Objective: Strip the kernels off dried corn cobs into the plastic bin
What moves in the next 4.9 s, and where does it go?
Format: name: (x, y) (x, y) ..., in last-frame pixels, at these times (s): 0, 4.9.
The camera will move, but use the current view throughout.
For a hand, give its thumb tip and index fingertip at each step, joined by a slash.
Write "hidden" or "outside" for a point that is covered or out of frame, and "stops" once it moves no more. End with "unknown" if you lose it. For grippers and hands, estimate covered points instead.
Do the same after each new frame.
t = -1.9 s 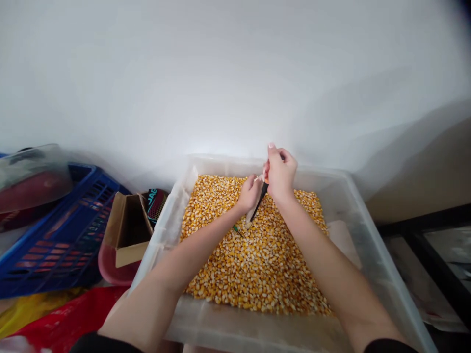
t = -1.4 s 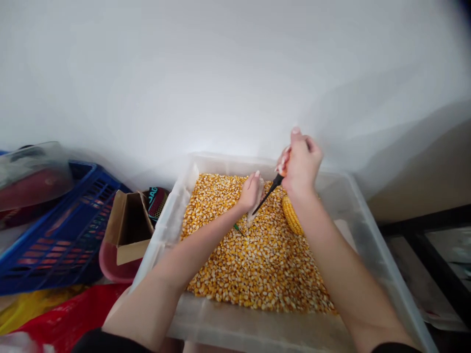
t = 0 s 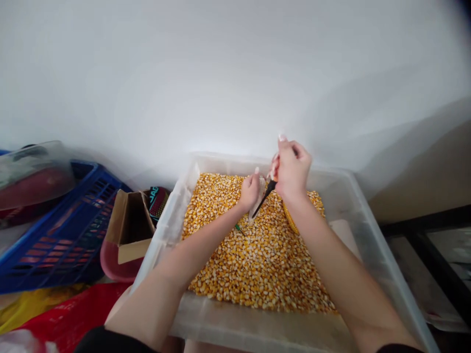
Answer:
right hand: (283, 137)/(279, 156) (270, 142)/(269, 162)

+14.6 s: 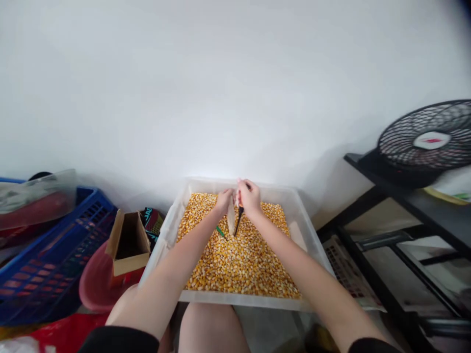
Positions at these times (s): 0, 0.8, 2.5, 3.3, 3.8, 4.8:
pale stripped corn cob: (231, 215) (209, 233) hidden hidden hidden hidden
orange-handled corn stripping tool: (241, 210) (243, 266) stops
left hand: (232, 186)/(236, 188) (177, 212)/(184, 220) outside outside outside outside
right hand: (240, 178)/(241, 190) (232, 252)/(227, 249) outside unknown

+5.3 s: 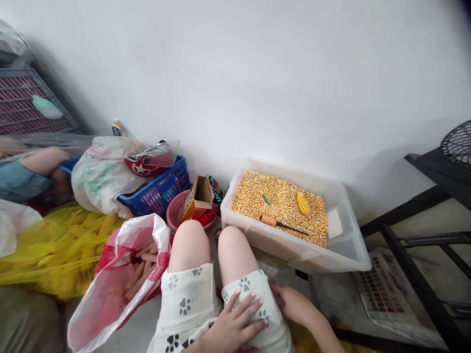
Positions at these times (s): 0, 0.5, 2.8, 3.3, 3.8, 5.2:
left hand: (254, 352)/(266, 325) (251, 331)/(262, 312) (204, 306)/(204, 298) outside outside (219, 252)/(209, 261)

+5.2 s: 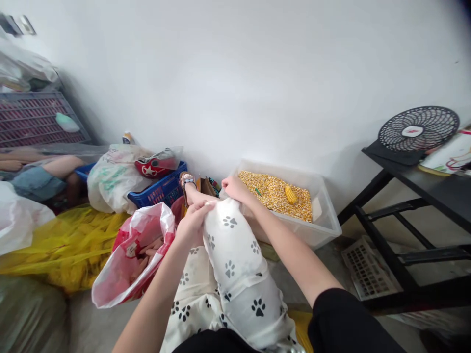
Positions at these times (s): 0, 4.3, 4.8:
small green tool: (258, 192) (258, 183) hidden
left hand: (218, 203)/(211, 212) (256, 181)/(258, 182) (258, 179)/(256, 181)

